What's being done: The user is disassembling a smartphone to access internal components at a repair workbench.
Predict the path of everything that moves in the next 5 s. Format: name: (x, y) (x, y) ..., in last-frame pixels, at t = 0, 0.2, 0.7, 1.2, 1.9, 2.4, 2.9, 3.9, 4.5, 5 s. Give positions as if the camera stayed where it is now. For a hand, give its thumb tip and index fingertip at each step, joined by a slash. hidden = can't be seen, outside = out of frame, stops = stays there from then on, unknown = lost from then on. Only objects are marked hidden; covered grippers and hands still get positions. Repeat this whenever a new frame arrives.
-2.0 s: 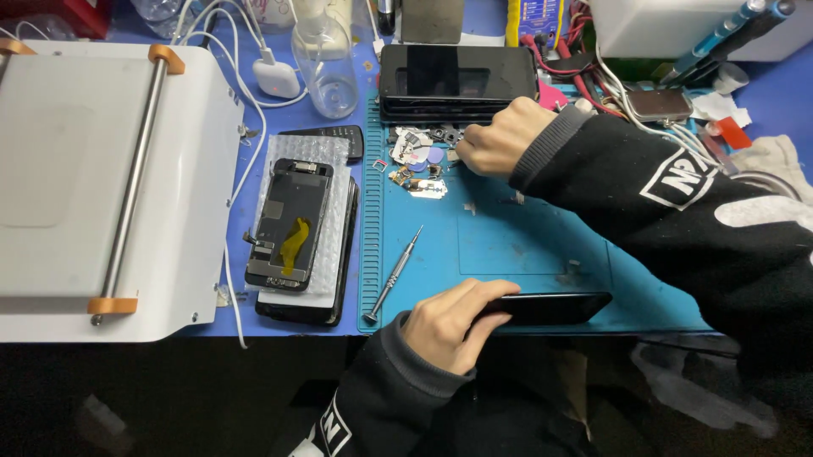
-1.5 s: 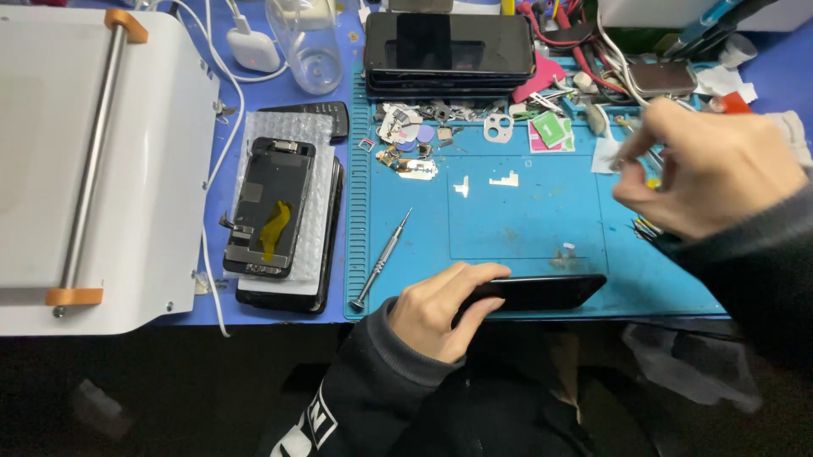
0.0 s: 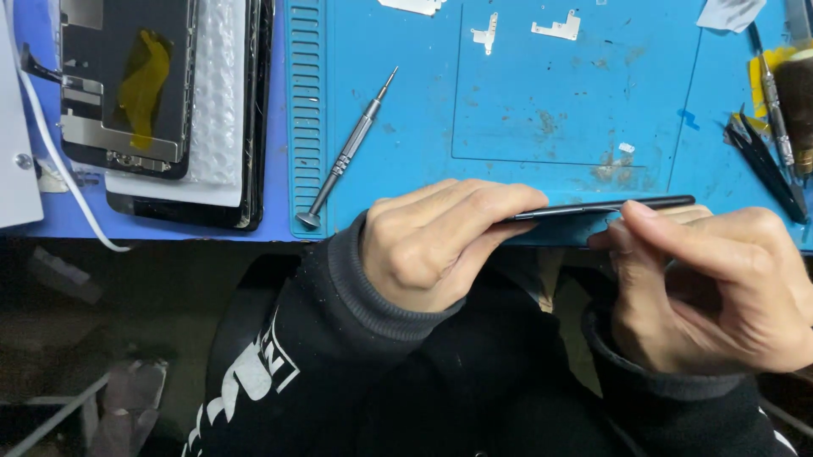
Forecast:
opened black smartphone: (591, 209) (585, 210) (582, 212) (576, 210) (576, 207) (571, 208) (566, 206) (537, 228) (531, 260) (522, 257)
bent metal paperclip: hidden (605, 212) (589, 214) hidden hidden hidden (748, 186) hidden (659, 207) (659, 207)
small dark SIM card tray: hidden hidden hidden hidden hidden hidden hidden hidden (499, 62) (443, 41)
left hand: (517, 222)/(524, 199) (514, 223)/(528, 194) (512, 223)/(529, 196) (511, 224)/(528, 198) (514, 219)/(528, 195) (509, 222)/(525, 196) (517, 213)/(517, 191) (524, 210)/(521, 163) (527, 241)/(530, 194) (523, 240)/(523, 193)
right hand: (624, 223)/(645, 220) (616, 224)/(639, 217) (617, 234)/(617, 204) (614, 232)/(604, 198) (615, 250)/(602, 194) (611, 231)/(598, 191) (738, 239)/(753, 210) (566, 168)/(567, 155) (520, 64)/(528, 39) (452, 13)/outside

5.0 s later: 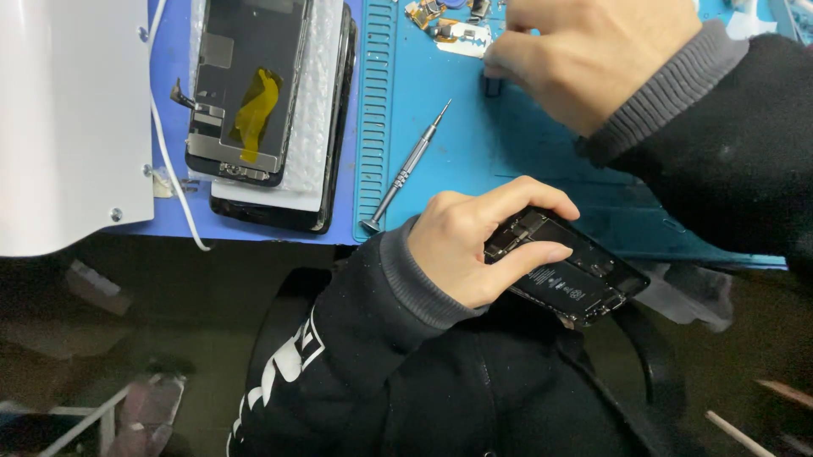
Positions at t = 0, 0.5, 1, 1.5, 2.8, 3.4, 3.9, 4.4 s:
opened black smartphone: (563, 268) (584, 252) (622, 237) (604, 237) (593, 207) (593, 208) (601, 209) (600, 210)
small dark SIM card tray: (493, 84) (503, 99) stops
left hand: (565, 253)/(567, 213) (566, 239)/(569, 165) (567, 233)/(572, 205) (585, 197)/(561, 124) (568, 187)/(588, 168) (569, 186)/(590, 160) (567, 188)/(588, 163) (566, 190)/(586, 168)
right hand: (511, 63)/(502, 48) (762, 170)/(744, 137) (701, 252)/(703, 223) (670, 289)/(679, 237) (628, 315)/(631, 281) (626, 312)/(627, 280) (613, 318)/(615, 286) (609, 318)/(609, 288)

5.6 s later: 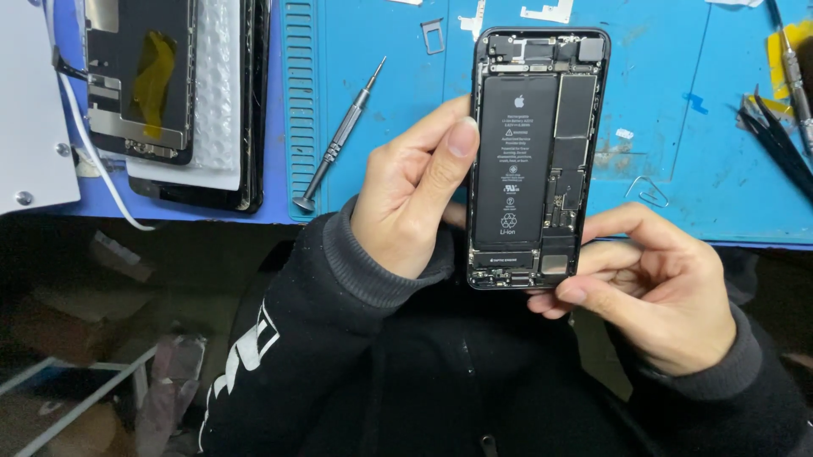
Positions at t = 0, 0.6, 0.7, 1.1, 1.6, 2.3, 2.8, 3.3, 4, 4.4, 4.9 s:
opened black smartphone: (536, 159) (537, 160) (537, 160) (540, 158) (539, 152) (518, 211) (590, 186) (565, 193) (548, 177) (592, 171) (570, 181)
left hand: (465, 131)/(511, 102) (465, 132)/(512, 107) (466, 133)/(513, 108) (470, 133)/(513, 104) (492, 151)/(487, 61) (484, 144)/(542, 118) (487, 204)/(530, 152) (467, 154)/(517, 149) (433, 116)/(505, 106) (501, 187)/(514, 144) (523, 219)/(512, 126)
right hand: (574, 281)/(574, 243) (573, 281)/(572, 244) (573, 281)/(571, 245) (573, 281)/(573, 243) (546, 287)/(564, 247) (629, 186)/(625, 156) (663, 184)/(683, 154) (656, 195)/(673, 157) (654, 201)/(689, 107) (686, 178)/(725, 150) (691, 182)/(709, 179)

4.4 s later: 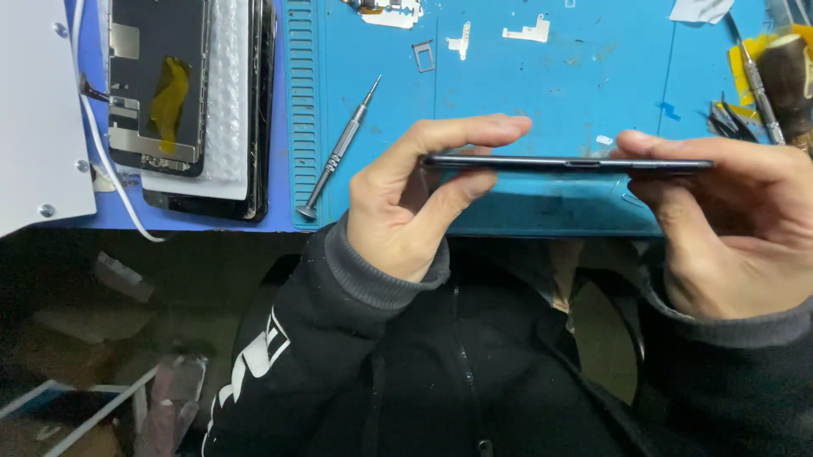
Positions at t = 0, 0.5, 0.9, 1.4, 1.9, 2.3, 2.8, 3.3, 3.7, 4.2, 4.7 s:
opened black smartphone: (565, 165) (548, 175) (547, 175) (550, 174) (546, 176) (545, 175) (557, 189) (542, 204) (521, 211) (525, 216) (540, 202)
left hand: (486, 181)/(495, 141) (508, 211)/(492, 126) (509, 216)/(460, 91) (511, 219)/(457, 84) (515, 234)/(450, 82) (512, 236)/(441, 74) (517, 287)/(493, 139) (513, 300)/(500, 186) (514, 306)/(481, 203) (462, 265)/(478, 197) (474, 262)/(485, 189)
right hand: (649, 171)/(678, 144) (654, 174)/(667, 169) (655, 172)/(667, 168) (661, 168)/(673, 167) (645, 162)/(662, 160) (642, 167)/(659, 170) (649, 150)/(666, 136) (634, 142)/(681, 59) (571, 218)/(604, 118) (568, 209)/(602, 139) (585, 206)/(621, 135)

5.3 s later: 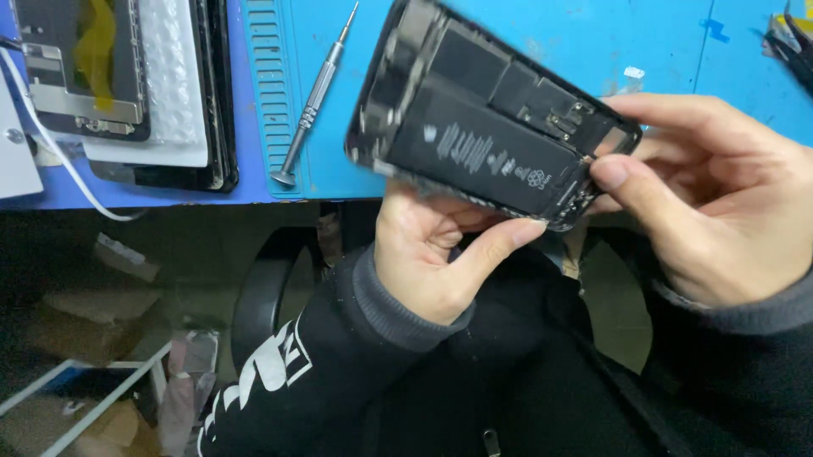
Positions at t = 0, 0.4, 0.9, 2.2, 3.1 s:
opened black smartphone: (493, 117) (590, 203) (513, 194) (532, 184) (556, 184)
bent metal paperclip: (663, 127) (663, 127) (663, 127) (673, 150) (785, 113)
left hand: (521, 233)/(465, 137) (504, 285)/(526, 147) (516, 233)/(507, 142) (460, 227)/(521, 187) (559, 198)/(618, 170)
right hand: (609, 159)/(614, 104) (657, 77)/(649, 46) (705, 86)/(703, 63) (697, 159)/(716, 137) outside

